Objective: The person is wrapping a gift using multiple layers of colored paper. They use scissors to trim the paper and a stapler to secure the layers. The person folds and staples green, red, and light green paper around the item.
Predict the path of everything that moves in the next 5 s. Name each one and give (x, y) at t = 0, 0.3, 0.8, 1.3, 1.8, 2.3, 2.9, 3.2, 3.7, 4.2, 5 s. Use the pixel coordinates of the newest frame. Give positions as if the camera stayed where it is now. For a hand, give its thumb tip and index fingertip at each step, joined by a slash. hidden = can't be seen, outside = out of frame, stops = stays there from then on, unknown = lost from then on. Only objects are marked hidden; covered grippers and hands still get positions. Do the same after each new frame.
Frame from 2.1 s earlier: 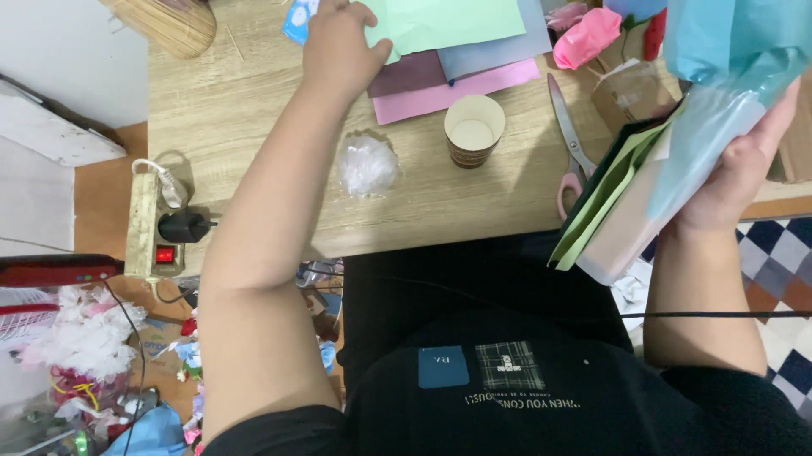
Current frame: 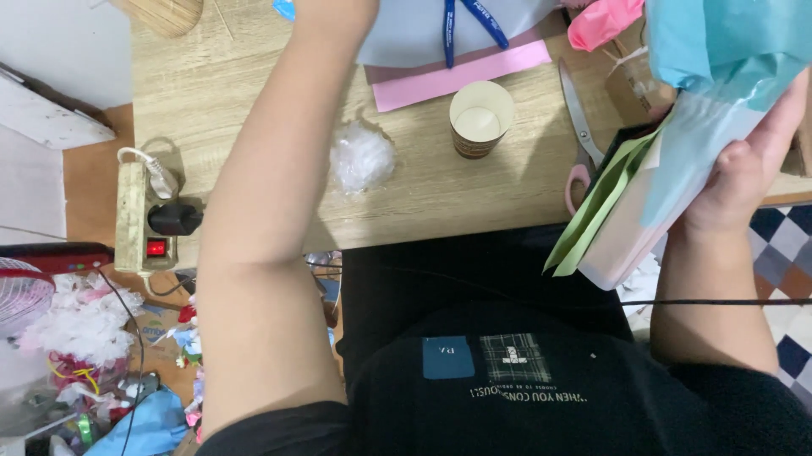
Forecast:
bouquet wrapped in blue paper: (708, 108) (705, 111) (701, 106) (700, 109) (692, 106) (691, 106) (695, 100) (668, 99) (606, 157) (540, 302) (528, 388)
mint green paper sheet: hidden hidden hidden (455, 5) (361, 9) (361, 9) outside (469, 16) (419, 110) hidden hidden
blue-handled cutting pliers: (466, 18) (466, 18) (466, 18) (466, 18) (481, 38) outside (448, 16) (448, 16) (448, 16) hidden hidden
dark green paper sheet: (615, 149) (619, 148) (619, 140) (617, 144) (616, 142) (618, 143) (617, 142) (590, 178) (541, 242) (485, 315) (500, 446)
right hand: (721, 156)/(778, 44) (719, 152)/(784, 42) (714, 151)/(776, 37) (716, 153)/(770, 42) (716, 149)/(775, 47) (713, 152)/(766, 40) (713, 149)/(766, 38) (692, 163)/(756, 48) (610, 223)/(655, 147) (560, 304)/(550, 270) (572, 431)/(515, 369)

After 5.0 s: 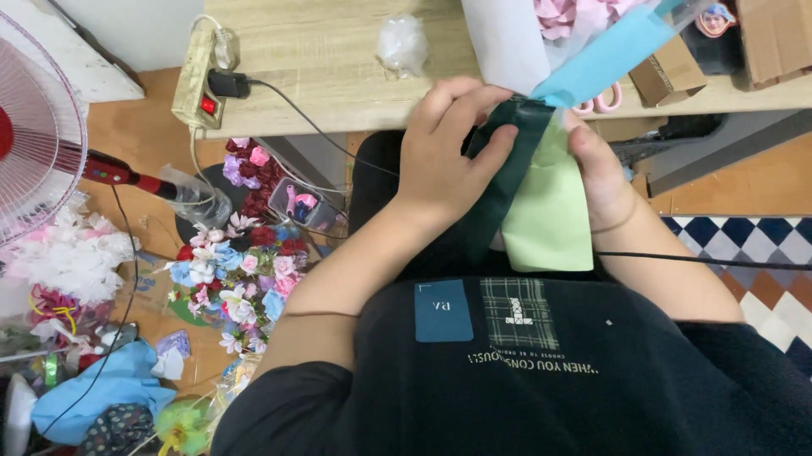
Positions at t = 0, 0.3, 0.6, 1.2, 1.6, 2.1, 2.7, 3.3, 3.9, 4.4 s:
bouquet wrapped in blue paper: (533, 95) (545, 95) (553, 115) (523, 104) (506, 104) (506, 104) stops
red paper sheet: hidden hidden hidden (507, 227) (507, 222) (524, 212) stops
dark green paper sheet: (505, 171) (513, 182) (541, 204) (538, 193) (532, 194) (545, 218) (548, 226) (552, 221) stops
left hand: (507, 123)/(505, 97) (518, 135)/(517, 104) (507, 143)/(508, 108) (523, 152)/(501, 90) (516, 144)/(484, 76) (516, 154)/(484, 83) (519, 161)/(490, 93) (522, 163)/(497, 95) (521, 166)/(498, 98) (515, 165)/(492, 97)
right hand: (564, 131)/(521, 111) (551, 137)/(509, 104) (546, 148)/(523, 135) (536, 134)/(513, 128) (528, 103)/(518, 92) (530, 126)/(532, 130) (530, 116)/(528, 131) (533, 116)/(536, 128) (532, 112)/(538, 128) (524, 113)/(530, 126)

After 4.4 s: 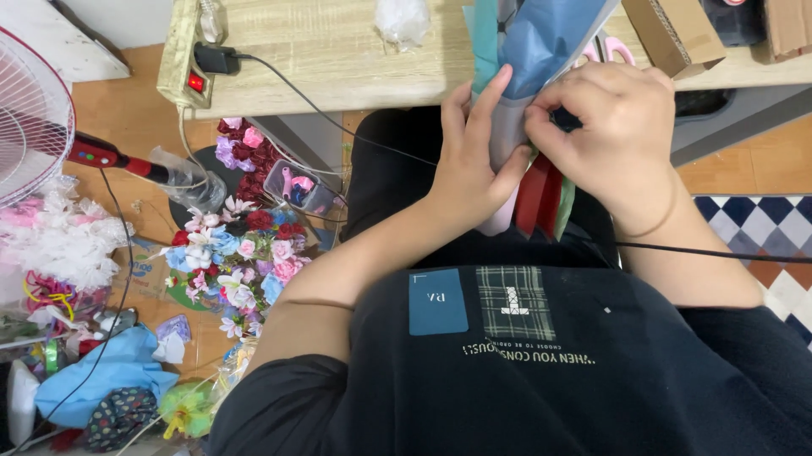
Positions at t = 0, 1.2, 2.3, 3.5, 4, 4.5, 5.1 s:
bouquet wrapped in blue paper: (518, 91) (512, 92) (507, 96) (488, 94) (495, 99) (501, 103) (504, 105)
red paper sheet: (539, 199) (536, 201) (531, 211) (527, 183) (529, 199) (530, 203) (530, 207)
dark green paper sheet: (565, 206) (562, 209) (559, 222) (547, 166) (555, 199) (560, 209) (556, 219)
left hand: (524, 150)/(503, 77) (525, 151)/(498, 80) (523, 153)/(496, 86) (498, 143)/(461, 77) (506, 151)/(471, 85) (512, 155)/(477, 89) (510, 158)/(482, 90)
right hand: (536, 94)/(543, 108) (536, 105)/(539, 110) (533, 112)/(534, 125) (567, 97)/(557, 105) (512, 120)/(530, 112) (513, 113)/(525, 115) (537, 110)/(539, 122)

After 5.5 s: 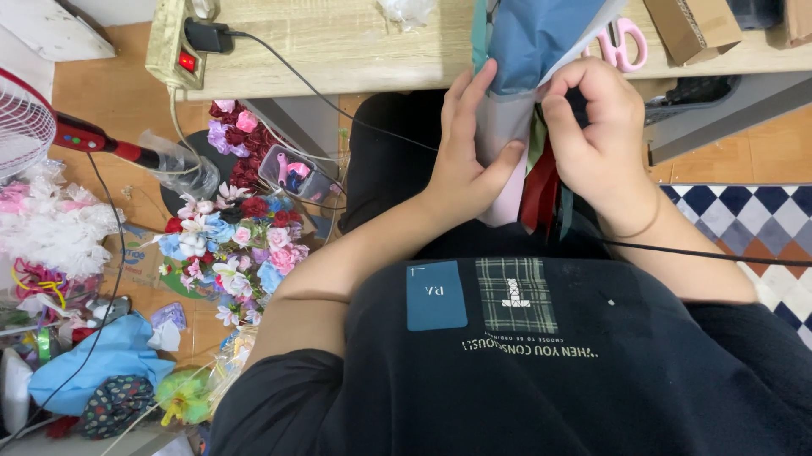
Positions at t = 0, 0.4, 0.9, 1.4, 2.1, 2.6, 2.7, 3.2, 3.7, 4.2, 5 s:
bouquet wrapped in blue paper: (514, 89) (510, 87) (507, 87) (491, 79) (489, 75) (477, 73) (460, 76) (419, 33) outside outside outside
red paper sheet: (539, 193) (537, 191) (538, 172) (568, 152) (588, 157) (594, 153) (596, 156) (606, 114) (606, 115) (587, 116) (535, 111)
dark green paper sheet: (565, 205) (556, 172) (559, 163) (566, 74) (553, 207) (547, 179) (540, 169) (557, 123) (559, 123) (542, 121) (515, 38)
left hand: (519, 144)/(491, 70) (510, 140)/(481, 68) (504, 140)/(473, 68) (473, 123)/(438, 52) (447, 115)/(472, 68) (430, 120)/(450, 73) (431, 113)/(448, 68) (390, 79)/(401, 39) (337, 35)/outside outside (540, 79)/(512, 75)
right hand: (556, 90)/(553, 104) (558, 82)/(558, 97) (563, 84)/(564, 86) (592, 67)/(592, 75) (594, 64)/(592, 71) (594, 64)/(584, 62) (596, 65)/(597, 66) (625, 38)/(627, 18) (624, 39)/(622, 9) (606, 45)/(621, 29) (556, 31)/(558, 47)

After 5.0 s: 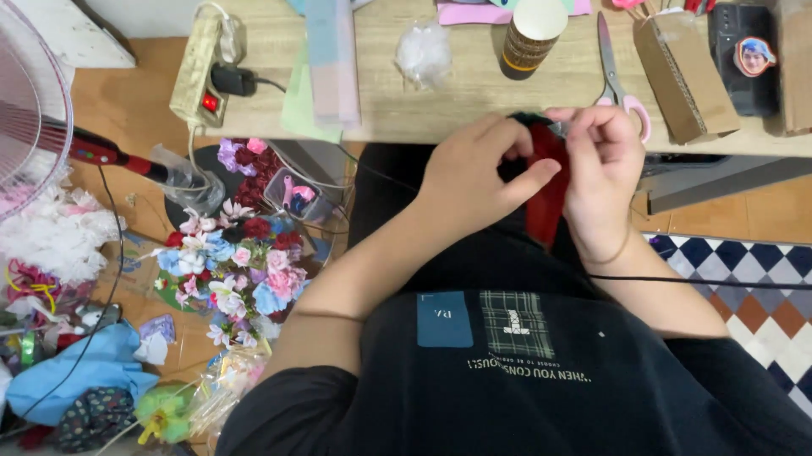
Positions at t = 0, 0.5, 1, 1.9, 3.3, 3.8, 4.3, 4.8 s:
red paper sheet: (546, 190) (518, 167) (522, 142) (511, 167) (473, 160) (429, 138) (410, 135) (438, 140)
dark green paper sheet: (530, 122) (565, 148) (548, 209) (607, 228) (654, 241) (669, 233) (682, 225) (645, 202)
left hand: (553, 166)/(525, 155) (545, 165)/(528, 146) (511, 150)/(512, 154) (502, 156)/(501, 160) (450, 146)/(452, 134) (397, 123)/(400, 118) (380, 123)/(379, 119) (411, 130)/(413, 129)
right hand: (570, 118)/(571, 132) (567, 162)/(568, 170) (521, 206)/(558, 139) (593, 189)/(584, 158) (633, 181)/(609, 158) (669, 160)/(649, 149) (680, 165)/(669, 145) (643, 149)/(642, 122)

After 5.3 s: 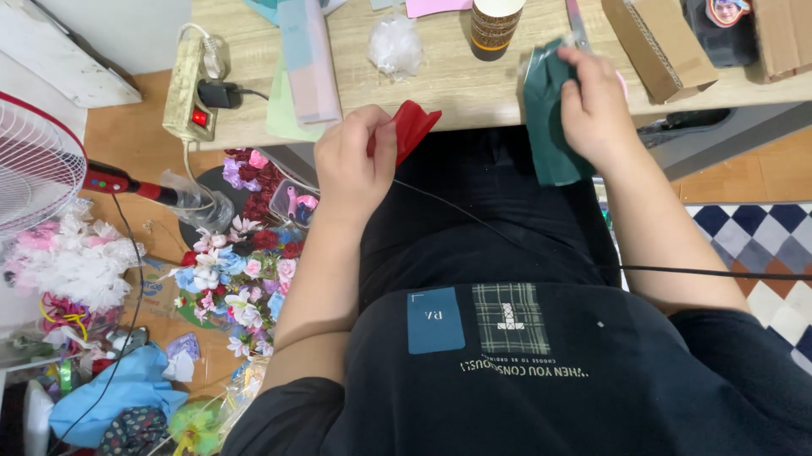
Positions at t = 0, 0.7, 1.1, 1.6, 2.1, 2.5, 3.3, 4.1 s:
red paper sheet: (411, 129) (420, 129) (428, 149) (457, 169) (464, 144) (426, 144) (506, 147) (505, 185)
dark green paper sheet: (551, 117) (526, 104) (514, 102) stops
left hand: (383, 122)/(382, 121) (392, 122)/(393, 124) (396, 120)/(400, 114) (412, 133)/(420, 156) (390, 133)/(405, 143) (333, 136)/(358, 139) (386, 206)/(405, 203) (407, 157)/(435, 162)
right hand: (573, 83)/(563, 49) (543, 70)/(544, 51) (547, 88)/(538, 67) (477, 169)/(465, 127) (528, 106)/(561, 110) (490, 154)/(484, 112) (633, 82)/(610, 87) (562, 174)/(570, 154)

